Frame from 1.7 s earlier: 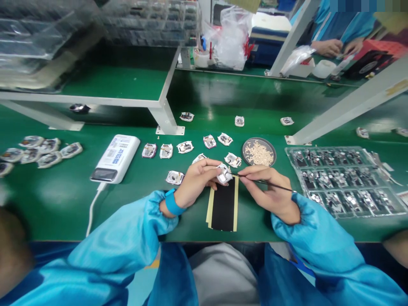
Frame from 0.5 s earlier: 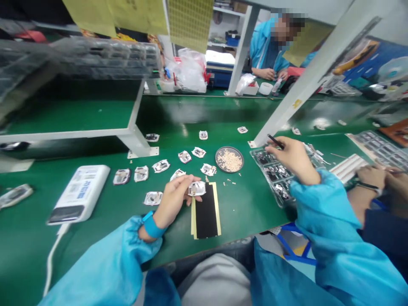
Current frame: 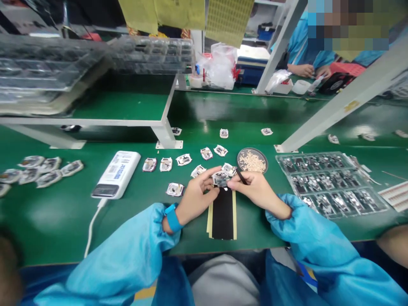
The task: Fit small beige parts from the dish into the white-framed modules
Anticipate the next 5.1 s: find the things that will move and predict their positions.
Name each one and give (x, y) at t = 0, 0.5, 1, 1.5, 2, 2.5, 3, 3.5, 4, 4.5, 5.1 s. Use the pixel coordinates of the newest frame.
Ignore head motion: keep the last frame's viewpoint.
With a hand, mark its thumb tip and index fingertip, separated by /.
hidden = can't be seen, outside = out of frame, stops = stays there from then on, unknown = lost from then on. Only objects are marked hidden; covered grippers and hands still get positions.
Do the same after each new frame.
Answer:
black tweezers: (242, 177) (241, 176) (241, 177) (242, 177) (239, 178) (239, 177) (242, 175) (244, 175) (238, 183) (237, 183) (275, 156)
white-framed module: (221, 179) (222, 181) (223, 181) (224, 180) (225, 182) (225, 181) (224, 182) (223, 181) (222, 181) (223, 181) (212, 131)
white-framed module: (224, 133) (224, 133) (224, 133) (224, 133) (224, 133) (224, 133) (224, 133) (224, 133) (224, 133) (224, 133) (199, 133)
small circuit board: (222, 179) (222, 181) (223, 181) (224, 180) (225, 183) (225, 182) (224, 182) (223, 181) (222, 182) (223, 182) (212, 131)
left hand: (222, 190)/(222, 168) (226, 189)/(225, 171) (227, 189)/(227, 173) (228, 188)/(227, 173) (227, 188)/(228, 176) (224, 186)/(228, 178) (222, 184)/(225, 176) (222, 184)/(226, 176) (221, 184)/(227, 177) (222, 182)/(229, 175) (205, 125)/(198, 122)
right hand: (226, 185)/(227, 185) (228, 182)/(232, 189) (228, 184)/(229, 176) (228, 185)/(229, 177) (224, 186)/(226, 179) (223, 182)/(229, 185) (232, 177)/(229, 176) (234, 177)/(231, 176) (229, 187)/(227, 182) (230, 185)/(227, 181) (267, 154)/(261, 161)

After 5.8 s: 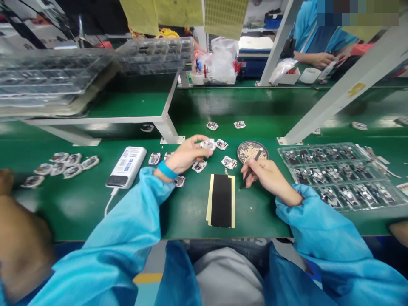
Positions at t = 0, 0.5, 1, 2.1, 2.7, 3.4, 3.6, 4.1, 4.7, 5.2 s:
black tweezers: (252, 164) (247, 164) (248, 165) (247, 164) (245, 168) (241, 179) (241, 184) (246, 176) (248, 184) (253, 177)
white-framed module: (208, 145) (215, 174) (212, 174) (211, 175) (209, 176) (210, 176) (209, 175) (207, 172) (210, 171) (217, 172)
left hand: (213, 151)/(209, 141) (221, 177)/(223, 174) (220, 178)/(224, 175) (220, 177)/(224, 175) (220, 178)/(224, 175) (219, 178)/(224, 175) (220, 178)/(223, 174) (218, 174)/(221, 168) (216, 173)/(220, 167) (221, 176)/(221, 171)
right hand: (247, 160)/(243, 171) (232, 168)/(238, 168) (235, 168)/(239, 168) (234, 167)/(238, 167) (231, 172)/(233, 171) (227, 180)/(225, 178) (228, 184)/(224, 181) (233, 179)/(234, 176) (231, 184)/(230, 181) (236, 178)/(241, 175)

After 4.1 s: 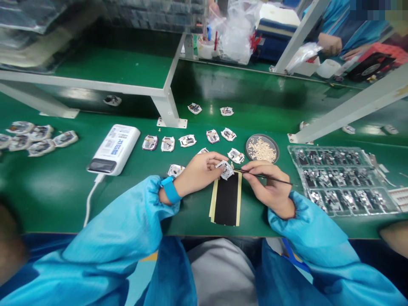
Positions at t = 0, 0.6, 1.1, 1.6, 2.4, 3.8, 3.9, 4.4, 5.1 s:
black tweezers: (263, 176) (264, 185) (272, 178) (316, 154) (265, 161) (253, 161) stops
white-framed module: (226, 170) (224, 168) (227, 170) (228, 173) (221, 169) (228, 164) stops
small circuit board: (301, 157) (301, 157) (301, 157) (284, 159) (241, 164) (230, 164) stops
left hand: (226, 169)/(229, 161) (224, 167)/(227, 160) (231, 171)/(229, 165) (236, 176)/(234, 168) (231, 163)/(227, 164) (231, 170)/(235, 154) (232, 170)/(235, 155) (237, 171)/(235, 155) (236, 171)/(235, 156)
right hand: (245, 176)/(248, 174) (242, 182)/(243, 179) (250, 176)/(258, 175) (310, 153)/(308, 151) (246, 164)/(248, 161) (236, 162)/(239, 171) (235, 164)/(239, 168) (238, 166)/(239, 160) (237, 166)/(238, 160)

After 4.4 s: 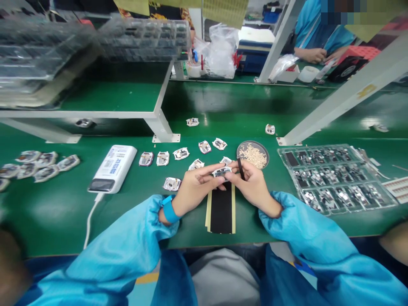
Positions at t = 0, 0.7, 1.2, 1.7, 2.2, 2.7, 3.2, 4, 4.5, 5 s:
black tweezers: (241, 169) (242, 169) (237, 171) (237, 167) (241, 165) (239, 175) (241, 173) (233, 175) (263, 151) (255, 162)
white-framed module: (221, 172) (221, 172) (222, 173) (222, 173) (220, 172) (220, 175) (221, 175) (222, 174) (200, 124) (200, 124)
white-framed module: (193, 122) (193, 122) (193, 122) (193, 122) (193, 122) (193, 122) (193, 122) (193, 122) (202, 144) (211, 165)
small circuit board: (221, 172) (221, 172) (222, 174) (222, 174) (220, 172) (220, 175) (221, 175) (222, 174) (200, 124) (200, 124)
left hand: (225, 179)/(225, 164) (225, 179)/(225, 164) (224, 179)/(226, 167) (222, 176)/(226, 170) (223, 174)/(225, 168) (222, 176)/(225, 168) (221, 175)/(225, 168) (221, 177)/(228, 171) (214, 115)/(210, 109) (215, 119)/(211, 109)
right hand: (226, 174)/(228, 168) (225, 174)/(227, 168) (220, 177)/(223, 175) (220, 175)/(230, 176) (223, 173)/(225, 163) (228, 177)/(224, 173) (233, 173)/(232, 171) (228, 177)/(224, 173) (256, 148)/(253, 148) (242, 170)/(243, 166)

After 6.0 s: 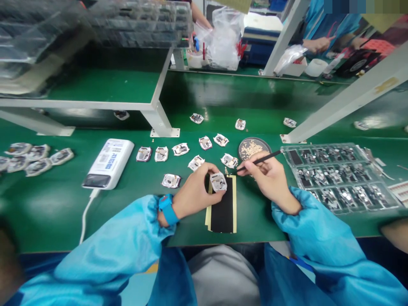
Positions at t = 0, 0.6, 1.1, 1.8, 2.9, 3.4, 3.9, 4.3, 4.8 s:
black tweezers: (258, 161) (255, 171) (250, 176) (254, 179) (321, 155) (319, 145) (242, 168) (236, 165) (236, 165)
white-framed module: (218, 182) (218, 182) (218, 181) (213, 181) (218, 186) (215, 185) (214, 174) stops
small circuit board: (308, 156) (308, 156) (308, 156) (308, 156) hidden hidden (218, 171) stops
left hand: (222, 189)/(219, 175) (223, 178)/(221, 175) (223, 178)/(221, 174) (217, 171)/(219, 171) (224, 181)/(218, 176) (224, 182)/(222, 177) (209, 167)/(216, 163) (215, 180)/(219, 161) (219, 180)/(219, 160)
right hand: (247, 164)/(250, 163) (239, 175)/(241, 174) (234, 179)/(233, 176) (236, 185)/(238, 181) (311, 157)/(315, 156) (303, 151)/(303, 147) (226, 174)/(228, 173) (221, 173)/(224, 177) (223, 173)/(226, 177)

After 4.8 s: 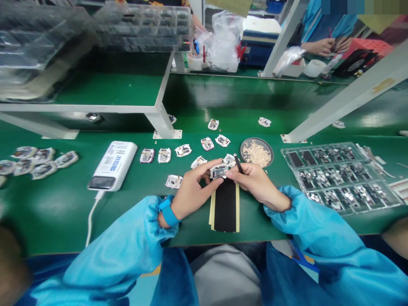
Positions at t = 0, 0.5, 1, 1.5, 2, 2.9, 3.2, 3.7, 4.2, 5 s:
black tweezers: (238, 165) (239, 165) (234, 168) (233, 165) (233, 176) (268, 147) (274, 155) (251, 158) (254, 158) (255, 167)
white-framed module: (219, 171) (220, 171) (222, 173) (221, 172) (221, 174) (217, 120) stops
white-framed module: (214, 124) (214, 124) (214, 124) (214, 124) (214, 124) (199, 125) (196, 126) (214, 155) (223, 178) (221, 177)
small circuit board: (219, 171) (220, 171) (222, 174) (221, 173) (221, 175) (217, 120) stops
left hand: (222, 180)/(222, 161) (222, 178)/(221, 161) (223, 179)/(225, 166) (221, 175)/(225, 166) (219, 176)/(227, 168) (215, 116)/(209, 112) (198, 126)/(192, 121) (216, 148)/(216, 145) (226, 175)/(224, 173) (224, 175)/(223, 170)
right hand: (226, 173)/(229, 177) (225, 174)/(229, 169) (219, 176)/(221, 173) (217, 173)/(222, 174) (227, 179)/(223, 174) (261, 146)/(257, 145) (267, 149)/(259, 163) (238, 167)/(240, 165) (237, 165)/(241, 164) (235, 171)/(236, 169)

